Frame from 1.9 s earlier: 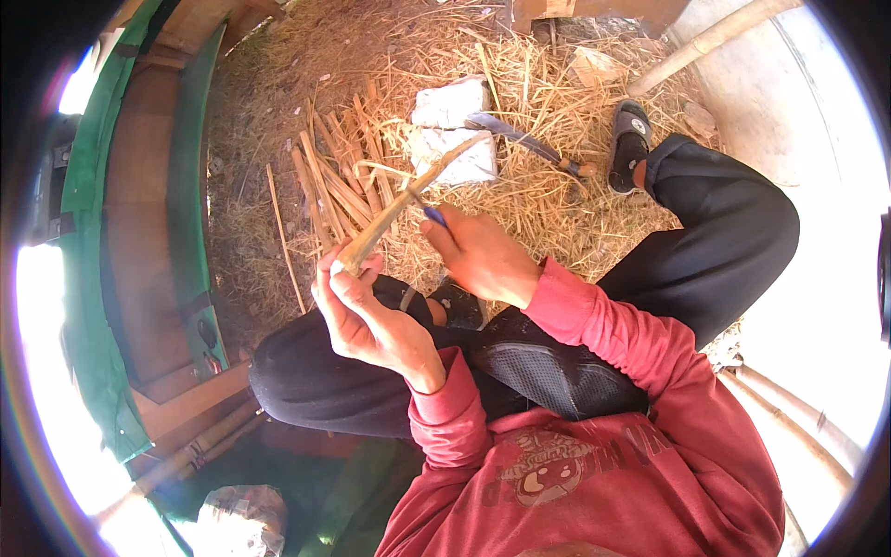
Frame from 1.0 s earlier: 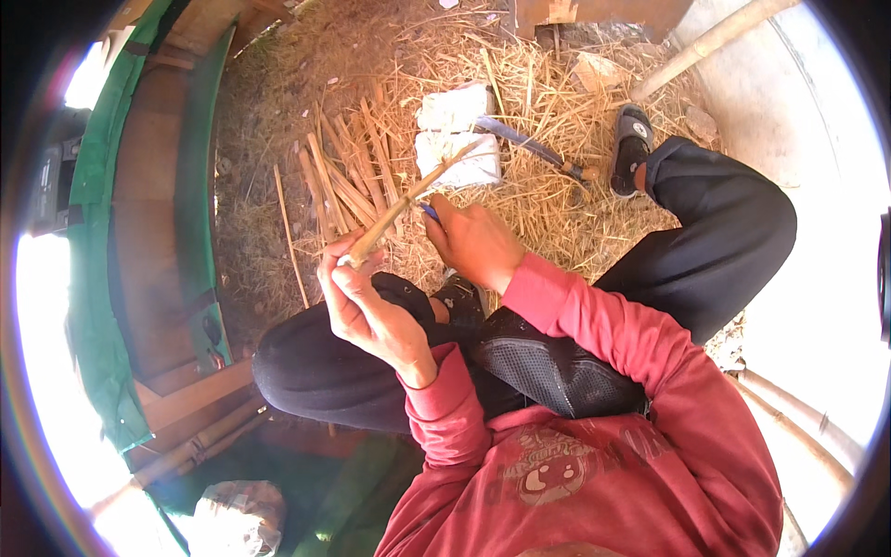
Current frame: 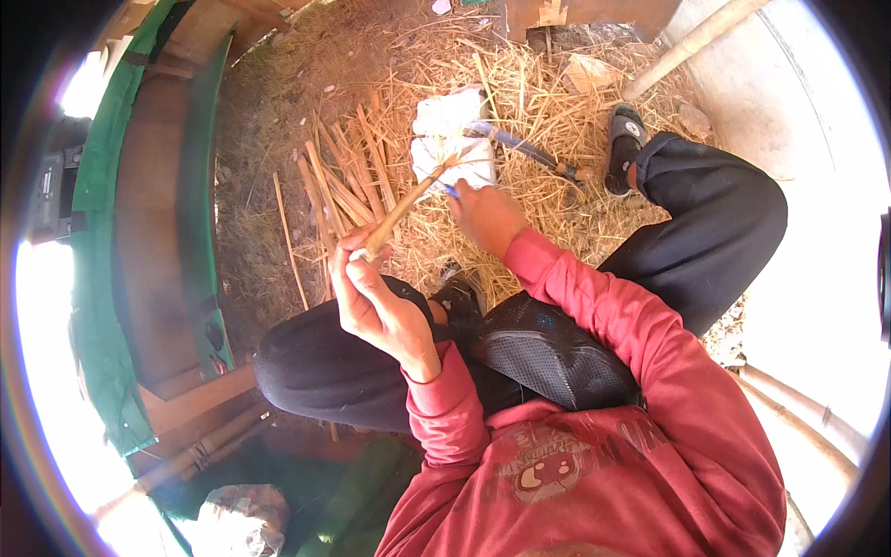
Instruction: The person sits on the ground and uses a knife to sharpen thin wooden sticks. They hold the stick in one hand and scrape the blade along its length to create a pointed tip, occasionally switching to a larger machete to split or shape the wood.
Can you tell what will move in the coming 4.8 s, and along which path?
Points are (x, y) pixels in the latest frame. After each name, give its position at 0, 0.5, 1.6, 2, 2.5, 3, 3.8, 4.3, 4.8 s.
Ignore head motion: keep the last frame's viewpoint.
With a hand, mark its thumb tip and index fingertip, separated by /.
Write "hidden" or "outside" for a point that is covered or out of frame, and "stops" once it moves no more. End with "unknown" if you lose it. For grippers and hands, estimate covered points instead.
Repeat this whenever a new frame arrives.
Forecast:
thin bamboo stick: (415, 194) (407, 202) (424, 187) (413, 198) (401, 191) (407, 206) (413, 213) (420, 198) (417, 196)
blue utility knife: (451, 191) (420, 225) (474, 181) (416, 225) (455, 193) (408, 233) (436, 199) (430, 204) (445, 194)
left hand: (349, 266)/(362, 237) (344, 273)/(364, 242) (360, 261)/(375, 228) (370, 255)/(359, 261) (367, 247)/(354, 252) (337, 262)/(335, 268) (358, 233)/(345, 235) (364, 227)/(357, 219) (356, 232)/(346, 223)
right hand: (451, 200)/(465, 198) (421, 240)/(433, 230) (471, 185)/(479, 183) (417, 238)/(426, 222) (453, 203)/(468, 197) (416, 249)/(424, 234) (455, 212)/(464, 199) (432, 216)/(441, 198) (446, 209)/(456, 202)

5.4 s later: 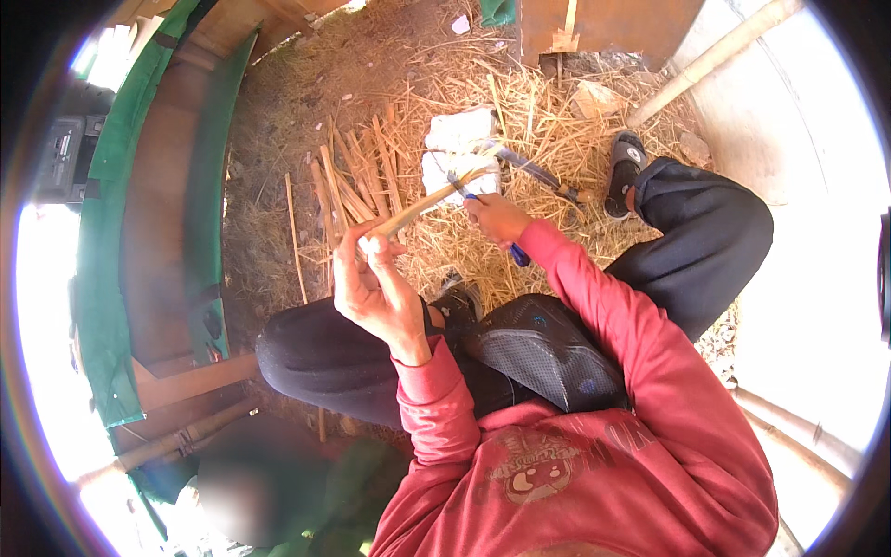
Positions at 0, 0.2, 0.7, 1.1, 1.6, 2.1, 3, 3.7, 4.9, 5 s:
blue utility knife: (484, 212) (422, 221) (451, 211) (439, 212) (470, 198) (475, 205) (444, 219) (446, 220) (472, 198) (468, 202)
left hand: (372, 236)/(365, 224) (370, 238)/(368, 225) (372, 236)/(367, 224) (366, 243)/(362, 230) (379, 237)/(375, 225) (376, 241)/(373, 230) (394, 249)/(390, 239) (380, 244)/(370, 233) (370, 229)/(359, 226) (371, 220)/(361, 217)
right hand: (462, 193)/(467, 209) (425, 230)/(431, 222) (443, 215)/(453, 211) (443, 214)/(455, 212) (463, 205)/(475, 208) (452, 217)/(464, 212) (443, 225)/(455, 219) (443, 229)/(454, 226) (470, 211)/(478, 213) (465, 206)/(477, 217)

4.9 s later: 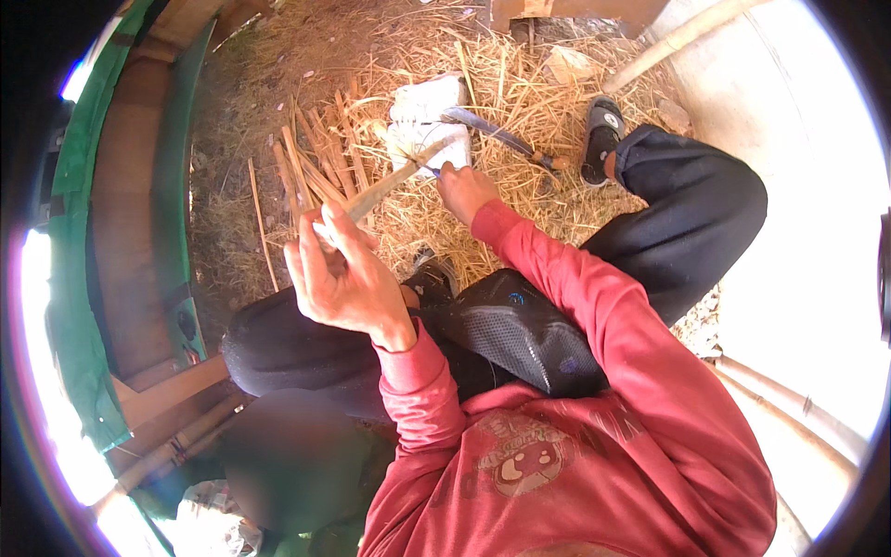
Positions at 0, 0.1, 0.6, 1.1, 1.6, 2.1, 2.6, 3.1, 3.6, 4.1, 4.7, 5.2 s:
thin bamboo stick: (390, 182) (382, 186) (361, 133) (331, 125) (337, 136) (344, 142) (348, 148) (349, 132) (358, 137) (360, 129) stops
blue utility knife: (437, 173) (433, 177) (498, 227) stops
machete with wooden handle: (511, 141) (511, 141) (511, 141) (497, 139) (503, 107) (372, 122) (345, 136) (417, 167) (451, 165) (466, 163) (415, 113) (418, 139)
left hand: (324, 217)/(313, 214) (324, 207)/(314, 205) (304, 111)/(294, 117) (282, 116)/(283, 115) (285, 101)/(282, 103) (295, 100)/(286, 108) (292, 107)/(289, 110) (292, 102)/(291, 101) (288, 105)/(292, 100) (281, 99)/(298, 97) (290, 106)/(306, 103) (304, 107)/(318, 101)
right hand: (435, 187)/(444, 188) (430, 182)/(443, 192) (494, 196)/(506, 193) (542, 173)/(544, 152) (538, 125)/(541, 147) (470, 180)/(473, 184) (455, 171)/(463, 180) (449, 178)/(463, 191) (474, 180)/(494, 196) (478, 178)/(497, 194) (448, 157)/(454, 189) (441, 162)/(454, 196)

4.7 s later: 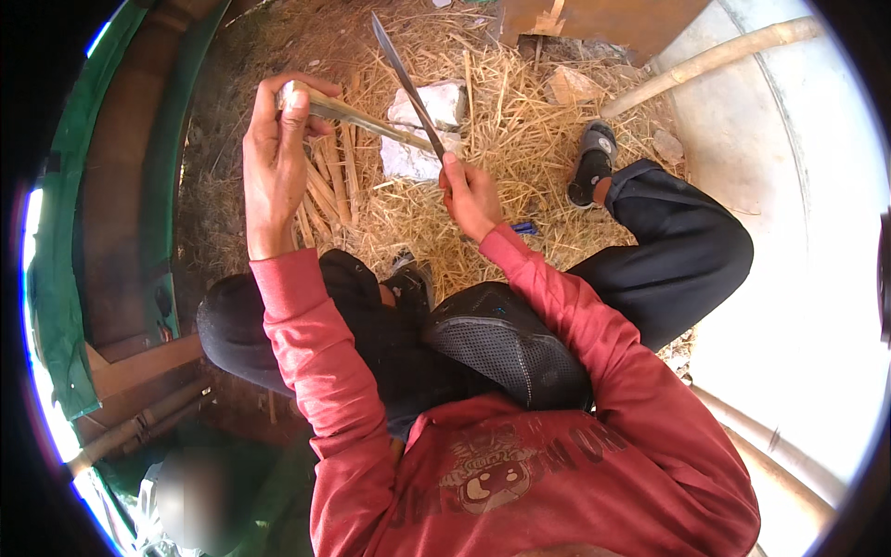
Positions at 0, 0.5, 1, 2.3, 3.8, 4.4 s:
thin bamboo stick: (369, 123) (366, 117) (372, 125) (357, 128) (350, 135) (358, 126)
machete with wooden handle: (420, 111) (418, 138) (408, 113) (425, 118) (430, 117) (452, 167)
left hand: (298, 86)/(314, 86) (312, 89)/(327, 85) (310, 88)/(326, 88) (300, 92)/(316, 88) (286, 93)/(285, 99) (295, 87)/(295, 88)
right hand: (445, 159)/(446, 191) (437, 162)/(446, 198) (434, 166)/(443, 191) (450, 165)/(461, 181) (449, 164)/(456, 188) (461, 184)/(476, 203)

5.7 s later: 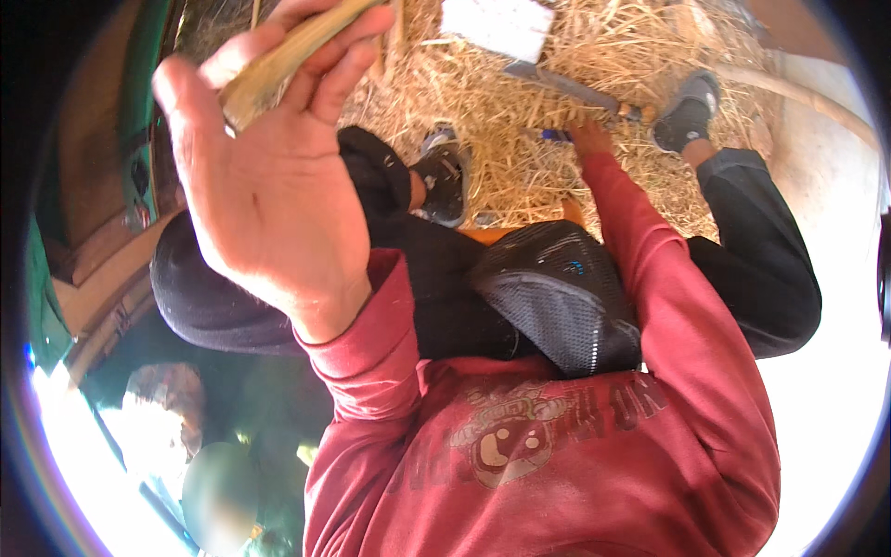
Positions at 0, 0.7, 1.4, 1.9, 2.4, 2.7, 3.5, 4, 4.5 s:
thin bamboo stick: (327, 28) outside hidden outside (527, 65) (515, 64) outside (495, 41) (525, 48)
blue utility knife: (560, 135) (678, 111) hidden hidden (529, 65) (535, 40) (709, 64) (495, 143) (504, 120)
left hand: (171, 104)/(254, 7) (363, 216)/(376, 55) (324, 29)/outside (458, 142)/(481, 41) (428, 107)/(468, 82) (480, 159)/(446, 59) (247, 82)/(204, 61) (366, 103)/(335, 62) (369, 112)/(368, 68)
right hand: (580, 141)/(573, 122) (668, 136)/(693, 109) (767, 47)/outside outside (494, 86)/(498, 48) (483, 79)/(489, 51) (607, 62)/(578, 49) (442, 164)/(481, 136) (465, 160)/(506, 146)

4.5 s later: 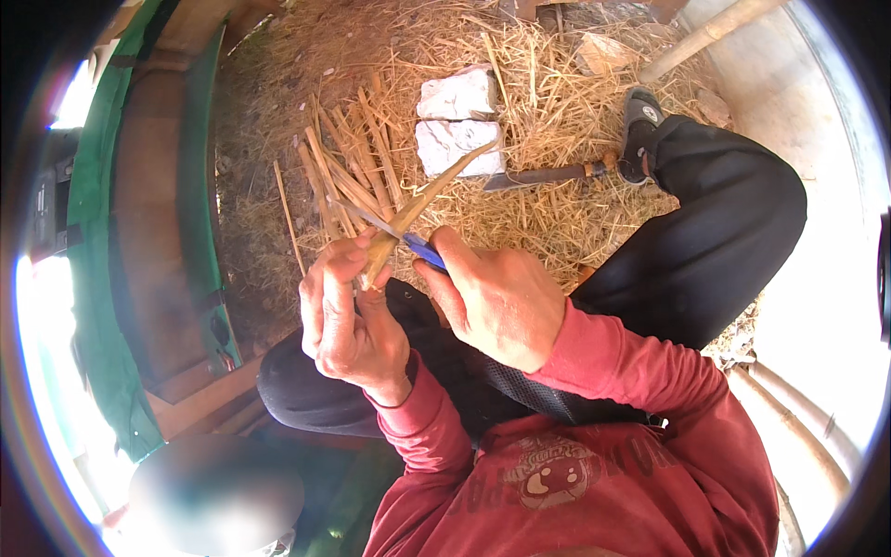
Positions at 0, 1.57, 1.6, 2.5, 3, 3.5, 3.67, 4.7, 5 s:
thin bamboo stick: (422, 201) (401, 223) (400, 226) (418, 218) (422, 215) (415, 210) (428, 202) stops
blue utility knife: (419, 246) (434, 211) (433, 214) (414, 221) (452, 210) (419, 220) (493, 187) (460, 190) (504, 182)
right hand: (427, 274)/(448, 256) (438, 229)/(451, 216) (431, 232)/(443, 216) (425, 235)/(439, 216) (450, 226)/(466, 214) (428, 232)/(449, 220) (468, 204)/(487, 196) (453, 197)/(468, 202) (493, 176)/(502, 185)

